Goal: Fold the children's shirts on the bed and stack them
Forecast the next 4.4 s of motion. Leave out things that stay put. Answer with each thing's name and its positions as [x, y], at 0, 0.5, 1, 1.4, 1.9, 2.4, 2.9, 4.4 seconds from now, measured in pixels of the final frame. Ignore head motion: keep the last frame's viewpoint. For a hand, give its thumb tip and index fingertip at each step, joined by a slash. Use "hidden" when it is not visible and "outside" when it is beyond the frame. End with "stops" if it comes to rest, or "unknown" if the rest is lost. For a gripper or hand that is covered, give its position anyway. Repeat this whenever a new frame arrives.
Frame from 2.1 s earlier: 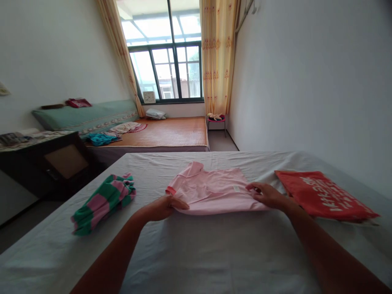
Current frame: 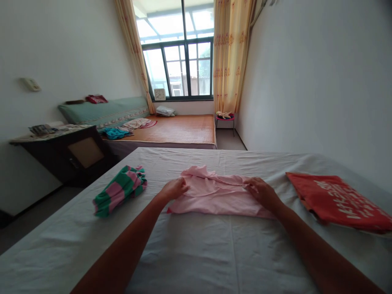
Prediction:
light pink shirt: [216, 194] [214, 193] [213, 195] [213, 194] [212, 195] [212, 194] [214, 193] [223, 197]
left hand: [188, 185]/[185, 186] [181, 200]/[187, 190] [188, 188]/[187, 185] [185, 192]/[188, 194] [186, 199]/[190, 200] [180, 195]/[186, 197] [189, 199]/[195, 202] [191, 190]/[192, 189]
right hand: [248, 186]/[244, 184] [246, 193]/[243, 190] [242, 191]/[238, 192] [239, 194]/[237, 195] [231, 192]/[226, 182] [218, 193]/[213, 195] [216, 200]/[209, 205] [262, 189]/[256, 189]

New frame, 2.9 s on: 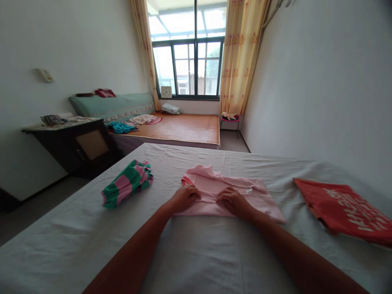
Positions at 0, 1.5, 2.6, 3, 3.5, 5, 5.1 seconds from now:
light pink shirt: [220, 193] [229, 198] stops
left hand: [195, 197]/[201, 200] [198, 188]/[199, 188] [197, 199]/[201, 187] [200, 189]/[200, 185] [208, 190]/[213, 183] [217, 197]/[217, 186] [216, 197]/[216, 186]
right hand: [223, 201]/[215, 205] [269, 193]/[263, 193] [254, 193]/[249, 191] [254, 193]/[249, 192] [247, 191]/[239, 185] [238, 197]/[234, 186] [241, 196]/[237, 186]

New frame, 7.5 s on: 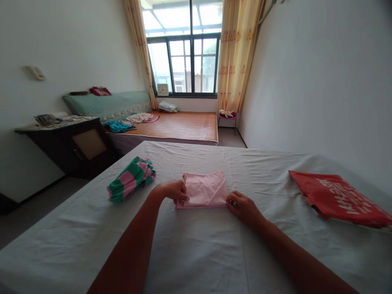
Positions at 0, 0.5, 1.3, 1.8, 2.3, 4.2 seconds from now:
left hand: [187, 201]/[181, 202] [189, 199]/[185, 204] [189, 203]/[185, 206] [185, 195]/[179, 201] [199, 182]/[202, 178] [193, 180]/[193, 173]
right hand: [229, 204]/[227, 204] [229, 204]/[227, 204] [230, 205]/[228, 205] [232, 203]/[232, 205] [222, 192]/[226, 180] unknown

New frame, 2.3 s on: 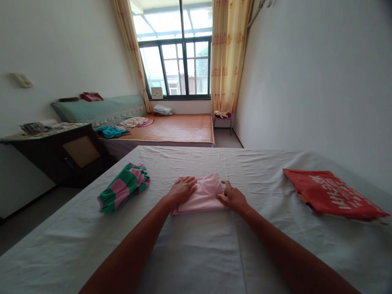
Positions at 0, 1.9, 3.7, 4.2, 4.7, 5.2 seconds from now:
light pink shirt: [202, 194] hidden [329, 186] stops
green and pink striped shirt: [124, 186] [124, 186] hidden [232, 187] [197, 209] [202, 206]
left hand: [194, 186]/[198, 182] [189, 184]/[188, 177] [190, 174]/[189, 169] [194, 172]/[195, 171] [167, 169]/[167, 168] [184, 177]/[187, 175]

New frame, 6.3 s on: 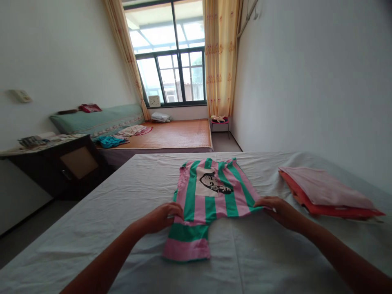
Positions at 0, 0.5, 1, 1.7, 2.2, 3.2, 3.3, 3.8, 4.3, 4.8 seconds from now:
green and pink striped shirt: [211, 192] [216, 211] [220, 214] [222, 214] [220, 211] [223, 206] [222, 207] [223, 207] [219, 207] [219, 207]
left hand: [178, 220]/[184, 224] [166, 248]/[179, 244] [190, 179]/[192, 178] [207, 167]/[203, 169] unknown
right hand: [263, 211]/[254, 210] [275, 240]/[270, 244] [242, 173]/[243, 171] [244, 174]/[241, 173] [247, 169]/[249, 165] [260, 202]/[264, 186] [266, 208]/[266, 194] [277, 246]/[273, 233] [226, 207]/[219, 198] [234, 188]/[232, 180]

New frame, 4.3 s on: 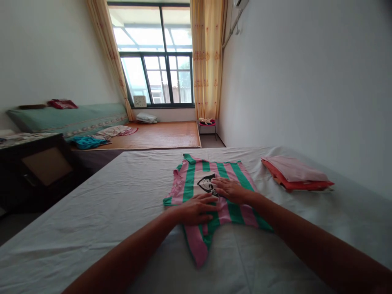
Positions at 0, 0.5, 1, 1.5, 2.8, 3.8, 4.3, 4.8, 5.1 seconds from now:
green and pink striped shirt: [214, 192] [214, 192] [214, 192] [218, 184] [217, 182] [214, 183] [211, 184] [212, 184] [216, 184]
left hand: [210, 218]/[220, 210] [210, 223]/[220, 218] [181, 234]/[192, 222] [188, 185]/[187, 183] [179, 194]/[182, 190] [193, 196]/[188, 184] [190, 195]/[191, 186] [182, 189]/[183, 181] [178, 186]/[184, 184]
right hand: [221, 187]/[214, 182] [226, 175]/[223, 169] [258, 233]/[254, 224] [260, 193]/[259, 194] [257, 188]/[253, 184] [246, 188]/[244, 179] [205, 175]/[206, 169] [204, 183]/[196, 184] [211, 187]/[203, 190]

